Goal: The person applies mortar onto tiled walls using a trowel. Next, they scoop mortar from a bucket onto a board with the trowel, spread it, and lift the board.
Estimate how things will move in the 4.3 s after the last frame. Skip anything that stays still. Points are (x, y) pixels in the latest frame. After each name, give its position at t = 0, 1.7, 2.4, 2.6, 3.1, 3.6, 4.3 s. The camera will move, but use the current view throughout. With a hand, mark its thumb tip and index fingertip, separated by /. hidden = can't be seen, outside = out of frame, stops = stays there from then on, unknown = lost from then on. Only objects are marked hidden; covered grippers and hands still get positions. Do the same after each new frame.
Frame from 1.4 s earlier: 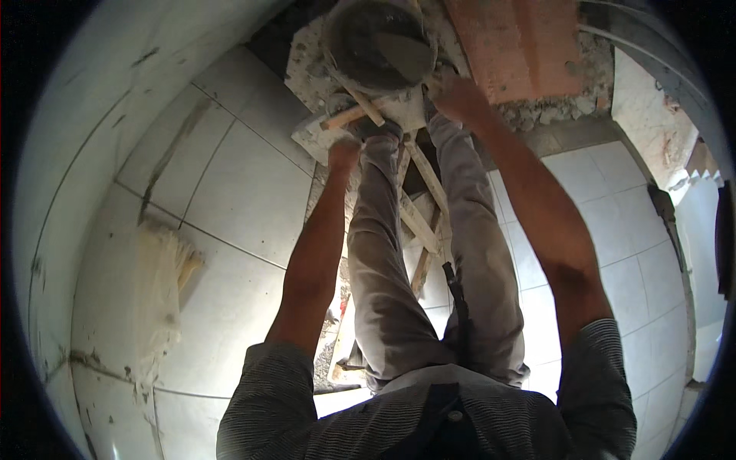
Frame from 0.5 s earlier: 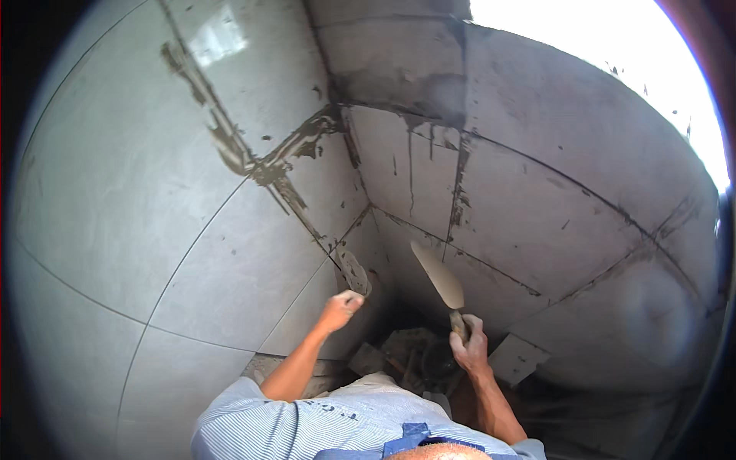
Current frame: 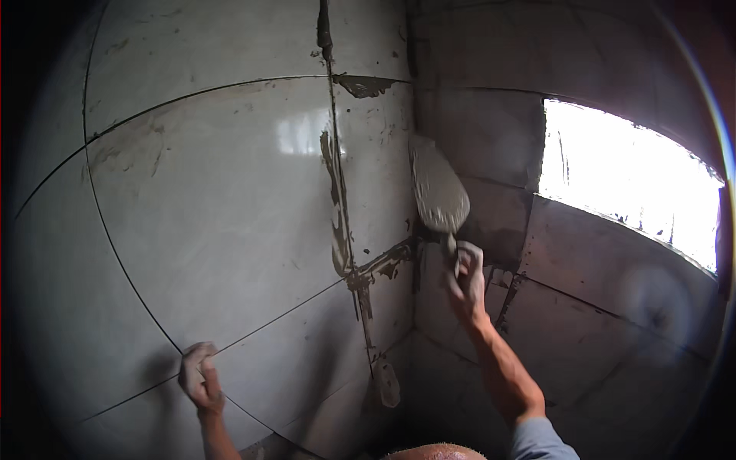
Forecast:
pointed steel trowel with wooden handle: (443, 205) (350, 132) (406, 205) (479, 241) (477, 267) (455, 262) (464, 273)
left hand: (202, 357)/(205, 348) (175, 345)/(169, 332) (173, 344)/(168, 332) (165, 344)/(160, 333) (163, 345)/(159, 336) (165, 347)/(162, 337) (163, 351)/(159, 339)
right hand: (450, 263)/(461, 242) (327, 189)/(350, 176) (409, 268)/(407, 249) (476, 311)/(490, 287) (485, 323)/(497, 307) (464, 307)/(466, 290) (471, 321)/(476, 307)

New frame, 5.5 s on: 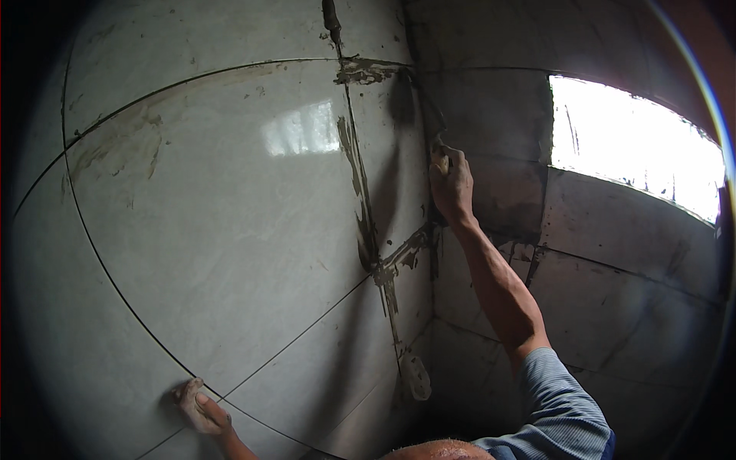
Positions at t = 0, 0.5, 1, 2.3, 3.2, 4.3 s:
pointed steel trowel with wooden handle: (435, 117) (439, 99) (438, 114) (353, 76) outside (455, 32)
right hand: (437, 165)/(445, 148) (457, 155)/(458, 131) (450, 173)/(449, 160) (364, 114)/(354, 114) outside (480, 69)/(473, 69)

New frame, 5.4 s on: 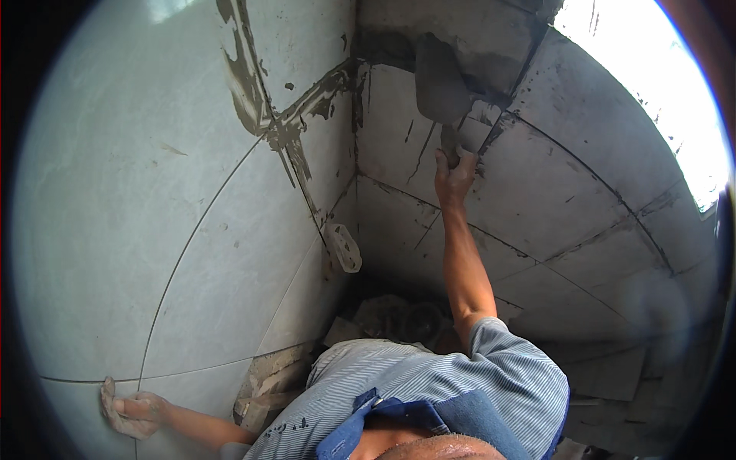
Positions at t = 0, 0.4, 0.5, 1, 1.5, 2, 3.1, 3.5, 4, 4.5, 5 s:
pointed steel trowel with wooden handle: (443, 98) (455, 155) (455, 164) (469, 127) (540, 94) (579, 84) outside hidden hidden hidden hidden
left hand: (112, 404)/(104, 390) (109, 401)/(101, 390) (109, 401)/(101, 389) (110, 394)/(100, 384) (112, 397)/(104, 386) (111, 392)/(104, 382) (126, 386)/(114, 373) (130, 379)/(121, 365) (140, 382)/(130, 368) (138, 391)/(124, 376) (132, 393)/(119, 375)
right hand: (440, 155)/(459, 149) (453, 205)/(467, 202) (451, 215)/(463, 210) (456, 184)/(447, 183) (560, 156)/(574, 147) (619, 143)/(628, 128) outside unknown

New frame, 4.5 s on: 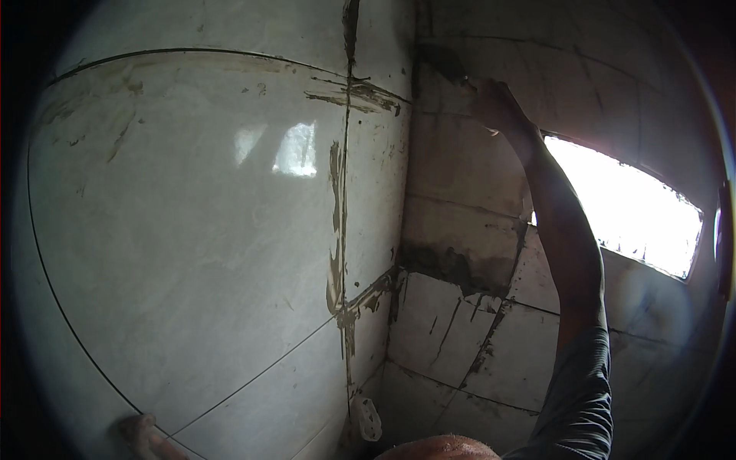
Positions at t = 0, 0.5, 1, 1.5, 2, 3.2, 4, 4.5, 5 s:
pointed steel trowel with wooden handle: (450, 67) (446, 99) (435, 113) (449, 119) (466, 120) (403, 67) (458, 71) (426, 124) (432, 43)
right hand: (458, 82)/(459, 79) (469, 141)/(463, 124) (444, 140)/(442, 146) (467, 145)/(458, 149) (485, 148)/(487, 138) (460, 59)/(461, 55) (470, 114)/(479, 105) (414, 174)/(431, 160) (433, 76)/(428, 87)

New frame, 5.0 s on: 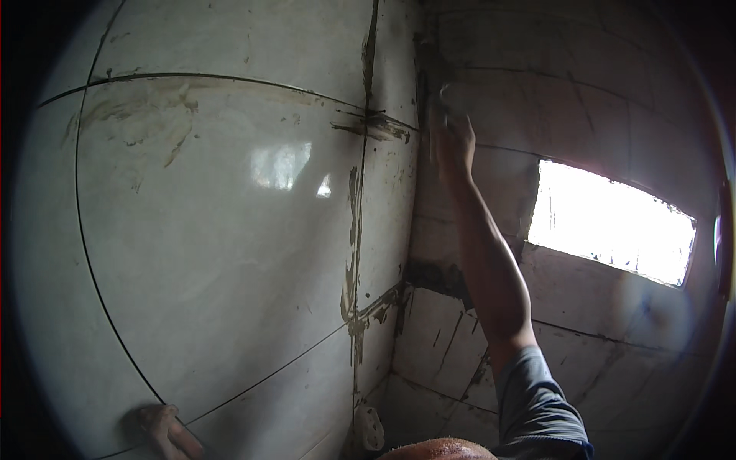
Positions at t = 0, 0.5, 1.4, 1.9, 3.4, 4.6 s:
pointed steel trowel with wooden handle: (438, 78) (398, 132) (421, 3) (408, 130) (421, 135) (435, 180)
right hand: (439, 109)/(434, 118) (401, 211)/(414, 191) (433, 44)/(429, 51) (429, 195)/(423, 183) (445, 200)/(444, 190) (431, 235)/(436, 225)

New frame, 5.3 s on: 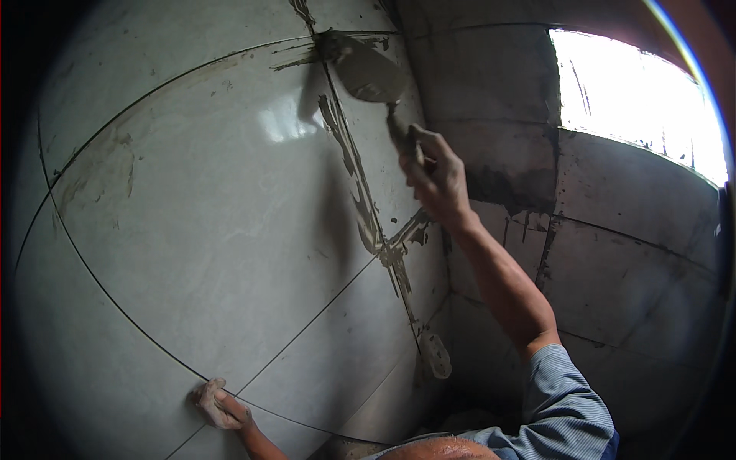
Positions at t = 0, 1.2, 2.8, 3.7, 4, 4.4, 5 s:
pointed steel trowel with wooden handle: (377, 80) (540, 251) (584, 206) (557, 361) outside (529, 457) (509, 435)
left hand: (216, 395)/(216, 385) (208, 390)/(205, 381) (383, 365)/(389, 360) (412, 421)/(412, 422) (399, 442)/(396, 447) (467, 417)/(463, 422) (447, 444)/(442, 449)
right hand: (406, 161)/(414, 135) (526, 305)/(531, 297) (613, 244)/(622, 241) (548, 393)/(557, 394) outside outside (503, 448)/(505, 448)

